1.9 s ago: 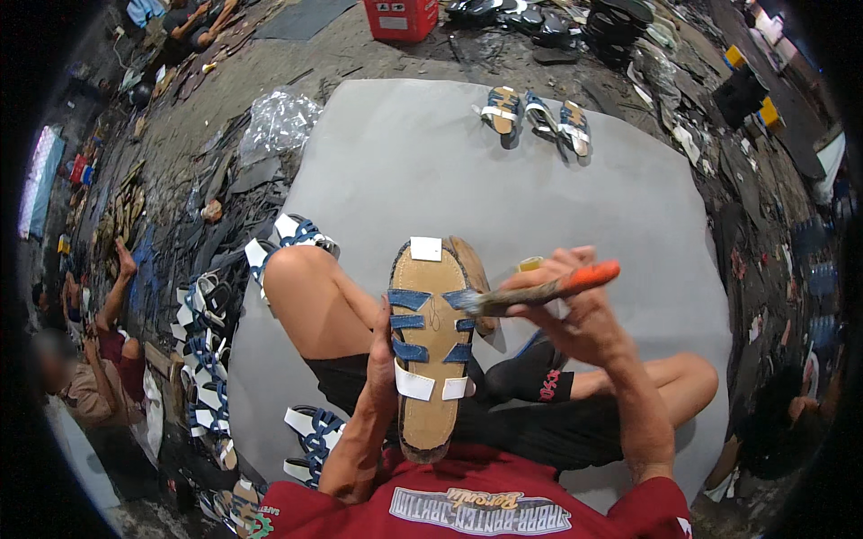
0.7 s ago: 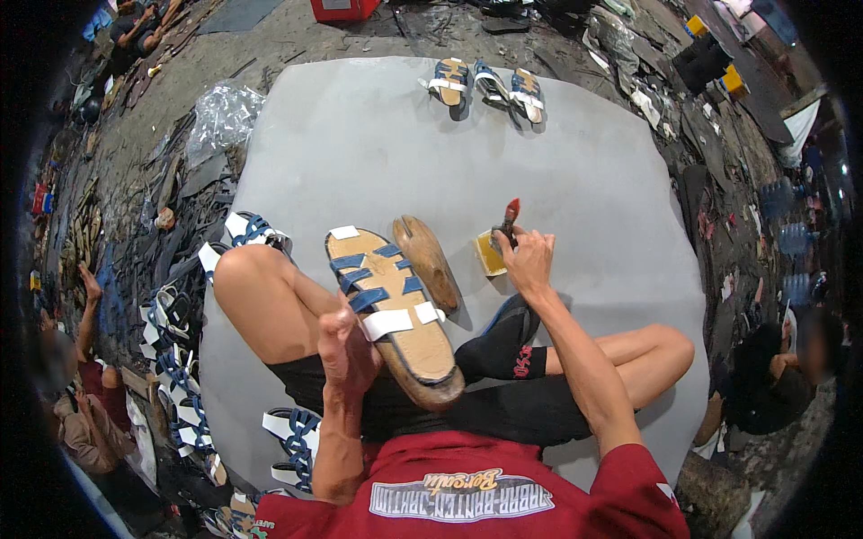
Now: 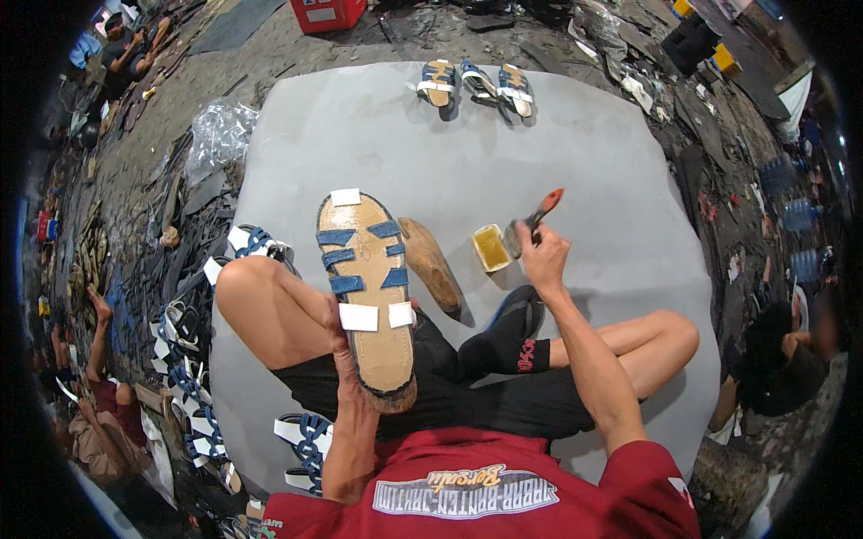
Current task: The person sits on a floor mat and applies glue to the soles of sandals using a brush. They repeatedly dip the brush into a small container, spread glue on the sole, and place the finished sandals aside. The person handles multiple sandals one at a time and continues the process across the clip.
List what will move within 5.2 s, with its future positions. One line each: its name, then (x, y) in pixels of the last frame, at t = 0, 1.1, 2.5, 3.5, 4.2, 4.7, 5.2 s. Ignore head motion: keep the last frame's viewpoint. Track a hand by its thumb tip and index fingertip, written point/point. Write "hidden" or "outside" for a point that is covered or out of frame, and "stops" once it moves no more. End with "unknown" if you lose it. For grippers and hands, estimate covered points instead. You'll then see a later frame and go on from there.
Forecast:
blue and white strap sandal: (368, 291) (412, 299) (377, 292) (341, 289) (362, 271) (311, 250) (331, 241)
orange-handled glue brush: (531, 221) (522, 223) (501, 219) (458, 272) (457, 306) (453, 283) (516, 244)
wooden shoe last: (394, 402) (409, 416) (391, 415) (380, 407) (403, 395) (377, 344) (390, 339)
left hand: (316, 300)/(385, 279) (356, 291)/(407, 277) (333, 292)/(386, 273) (293, 301)/(350, 264) (307, 282)/(354, 259) (274, 261)/(315, 232) (295, 248)/(327, 227)
right hand: (517, 229)/(522, 242) (463, 261)/(459, 243) (444, 264)/(440, 244) (430, 306)/(426, 286) (412, 327)/(402, 291) (421, 306)/(417, 286) (442, 298)/(433, 275)

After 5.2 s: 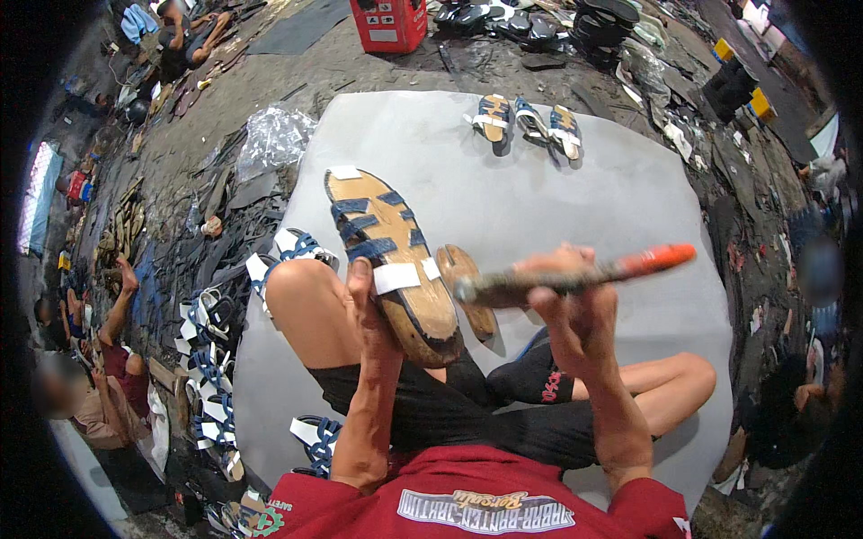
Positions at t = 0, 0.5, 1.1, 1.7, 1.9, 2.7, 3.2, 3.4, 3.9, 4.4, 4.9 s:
blue and white strap sandal: (391, 259) (401, 269) (391, 270) (391, 241) (396, 144) (450, 120) (455, 114) stops
orange-handled glue brush: (569, 279) (602, 262) (553, 283) (565, 285) stops
wooden shoe last: (434, 356) (428, 344) (439, 338) (523, 284) (517, 270) (498, 293) (494, 206) (319, 245) (317, 428) (363, 276) (390, 266)
blue and white strap sandal: (260, 274) (260, 274) (260, 274) (260, 274) (260, 274) (260, 274) (260, 274) (260, 274) (260, 274) (242, 287) (345, 168)
left hand: (358, 260)/(387, 245) (358, 280)/(386, 260) (346, 283)/(372, 261) (355, 250)/(376, 240) (362, 145)/(372, 142) (430, 113)/(430, 117) (381, 126)/(384, 113) (225, 170)/(234, 155) (335, 348)/(347, 348) (267, 303)/(268, 296) (365, 223)/(363, 211)
right hand: (496, 321)/(491, 300) (598, 251)/(588, 254) (546, 280)/(563, 272) (518, 363)/(530, 327) (516, 351)/(531, 327) (516, 339)/(530, 328) (579, 313)/(549, 300) (574, 298)/(520, 278) (564, 338)/(518, 307) (417, 285)/(439, 250) (482, 288)/(502, 260)

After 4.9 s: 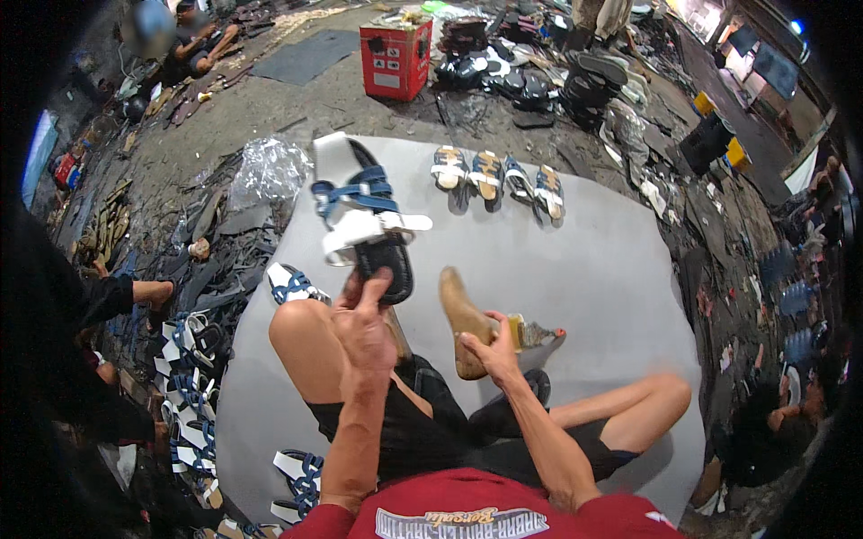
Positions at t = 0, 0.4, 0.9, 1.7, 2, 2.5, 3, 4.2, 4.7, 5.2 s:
orange-handled glue brush: (541, 334) (541, 334) (541, 334) (541, 334) (541, 334) (541, 334) (536, 336) (532, 337) (585, 324) (568, 347)
wooden shoe last: (467, 323) (533, 328) (510, 373) (412, 359) (425, 361) (488, 454) (436, 418) (448, 431) (463, 460) (476, 453)
blue and white strap sandal: (361, 218) (473, 184) (463, 286) (374, 309) (376, 300) (448, 353) (413, 349) (419, 357) (461, 369) (480, 373)
left hand: (377, 273)/(373, 261) (480, 301)/(478, 282) (484, 318)/(493, 273) (394, 319)/(405, 312) (394, 320)/(406, 312) (410, 365)/(469, 286) (368, 327)/(426, 328) (369, 329)/(420, 321) (408, 332)/(466, 333) (449, 368)/(481, 345)
right hand: (469, 337)/(487, 312) (542, 366)/(558, 316) (488, 385)/(526, 347) (416, 336)/(428, 296) (449, 373)/(464, 319) (486, 399)/(439, 424) (550, 330)/(539, 343) (522, 338)/(530, 345) (582, 318)/(558, 318) (529, 346)/(536, 333)

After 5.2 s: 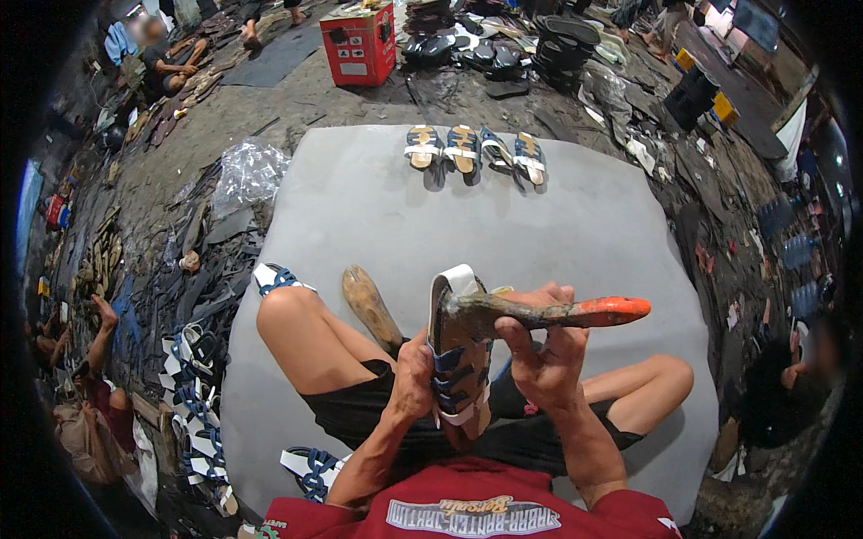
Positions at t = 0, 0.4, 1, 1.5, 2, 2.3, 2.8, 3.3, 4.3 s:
orange-handled glue brush: (542, 314) (566, 314) (574, 265) (596, 260) (560, 267) (511, 275) (521, 292) (528, 287) (547, 243)
wooden shoe last: (461, 435) (454, 432) (465, 426) (450, 443) (426, 447) (429, 450) (414, 450) (414, 456) (410, 459)
blue and white strap sandal: (460, 350) (456, 348) (441, 345) (437, 349) (455, 362) (459, 366) (438, 359) (415, 348) (424, 352)
left hand: (422, 348)/(461, 320) (416, 346)/(453, 318) (382, 347)/(437, 329) (379, 333)/(434, 316) (418, 319)/(462, 326) (422, 317)/(462, 320) (402, 310)/(449, 307) (371, 301)/(428, 292) (376, 306)/(425, 297)
right hand: (502, 316)/(509, 302) (510, 317)/(517, 306) (537, 269)/(539, 261) (537, 277)/(541, 259) (504, 297)/(501, 277) (485, 299)/(480, 284) (503, 315)/(498, 296) (512, 314)/(502, 291) (500, 280)/(492, 254)

